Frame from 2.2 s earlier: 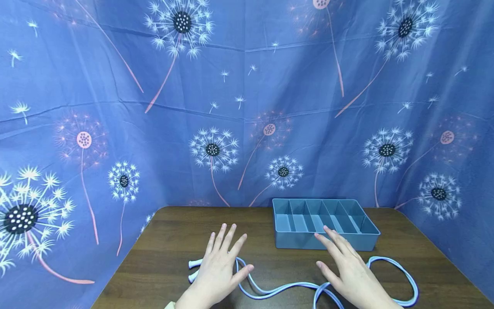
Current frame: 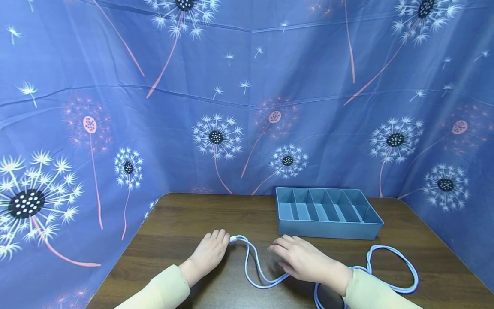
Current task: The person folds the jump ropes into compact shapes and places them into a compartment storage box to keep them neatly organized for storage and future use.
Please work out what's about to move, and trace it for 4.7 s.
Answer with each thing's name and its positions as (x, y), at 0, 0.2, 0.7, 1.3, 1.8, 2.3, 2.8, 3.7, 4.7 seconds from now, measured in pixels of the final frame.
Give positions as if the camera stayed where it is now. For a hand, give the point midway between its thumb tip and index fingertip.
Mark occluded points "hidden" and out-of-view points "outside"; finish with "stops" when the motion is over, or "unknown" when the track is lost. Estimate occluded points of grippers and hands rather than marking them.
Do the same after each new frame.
light blue jump rope: (281, 278) (283, 279) (303, 273) (311, 269) (313, 270) (312, 272) (313, 273) (313, 270) (310, 237)
left hand: (229, 242) (235, 239) (254, 232) (273, 231) (276, 238) (276, 244) (275, 246) (274, 249) (273, 213)
right hand: (280, 259) (276, 252) (275, 236) (279, 234) (281, 235) (282, 236) (282, 236) (284, 240) (287, 248)

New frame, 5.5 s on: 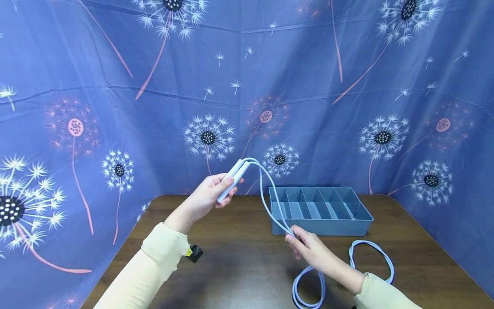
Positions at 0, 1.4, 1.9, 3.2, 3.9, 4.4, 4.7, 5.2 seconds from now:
light blue jump rope: (290, 231) (286, 230) (276, 242) (301, 241) (299, 231) (294, 227) (276, 212) (267, 221)
left hand: (243, 182) (248, 181) (258, 195) (278, 230) (266, 206) (251, 173) (245, 173) (259, 196)
right hand: (292, 243) (303, 240) (297, 249) (290, 225) (294, 203) (287, 217) (287, 226) (286, 238)

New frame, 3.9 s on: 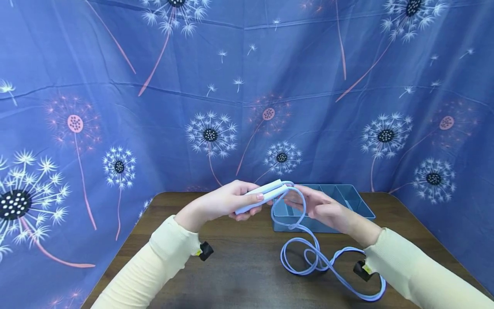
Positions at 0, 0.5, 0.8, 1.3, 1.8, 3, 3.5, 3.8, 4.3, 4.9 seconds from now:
light blue jump rope: (303, 228) (297, 224) (279, 210) (270, 218) (277, 210) (297, 223) (297, 224) (300, 226) (299, 229) (296, 226)
left hand: (270, 204) (254, 170) (248, 170) (262, 194) (269, 213) (278, 215) (277, 220) (279, 224) (277, 227) (273, 218)
right hand: (297, 201) (290, 215) (290, 224) (290, 235) (289, 227) (290, 211) (286, 211) (287, 213) (288, 214) (291, 206)

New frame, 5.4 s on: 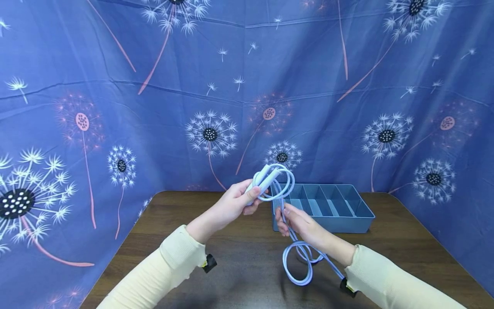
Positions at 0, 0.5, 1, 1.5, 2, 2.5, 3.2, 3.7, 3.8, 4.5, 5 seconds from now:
light blue jump rope: (283, 210) (274, 206) (265, 203) (263, 198) (274, 214) (285, 233) (292, 237) (285, 222) (282, 215) (264, 189) (242, 176)
left hand: (267, 193) (255, 185) (247, 186) (251, 191) (263, 206) (276, 231) (281, 243) (277, 229) (275, 223) (260, 192) (236, 174)
right hand: (286, 218) (286, 233) (286, 240) (292, 238) (294, 229) (299, 220) (295, 220) unknown

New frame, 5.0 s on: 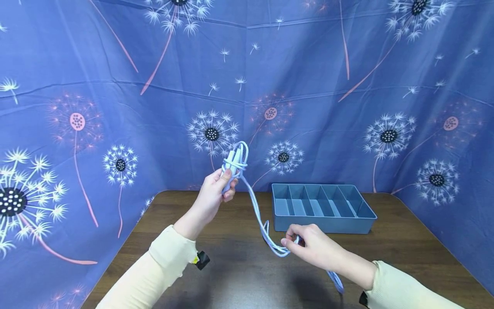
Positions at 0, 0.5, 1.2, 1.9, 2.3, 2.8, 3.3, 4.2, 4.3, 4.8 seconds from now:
light blue jump rope: (242, 176) (236, 183) (243, 189) (267, 217) (280, 236) (292, 248) (290, 238) (267, 185) (264, 184) (260, 187)
left hand: (236, 173) (227, 177) (233, 188) (258, 218) (271, 238) (283, 255) (281, 241) (261, 193) (259, 192) (255, 193)
right hand: (291, 246) (300, 252) (309, 241) (301, 215) (298, 196) (304, 176) (309, 181) (297, 213) (296, 216) (294, 224)

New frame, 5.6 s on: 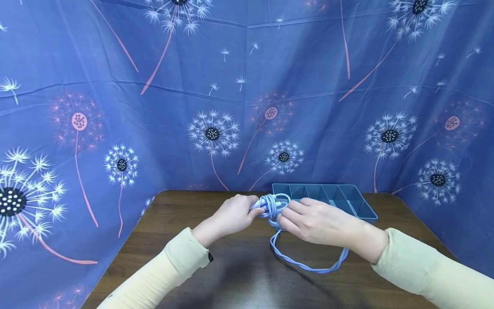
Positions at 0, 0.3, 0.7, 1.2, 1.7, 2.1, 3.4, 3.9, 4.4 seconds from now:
light blue jump rope: (272, 211) (283, 228) (290, 240) (291, 238) (287, 230) (275, 200) (233, 175) (222, 177) (236, 189)
left hand: (264, 214) (272, 228) (278, 241) (278, 241) (279, 238) (270, 211) (233, 180) (221, 182) (233, 195)
right hand: (291, 220) (291, 213) (294, 211) (296, 210) (293, 217) (285, 218) (292, 232) (298, 232) (310, 229)

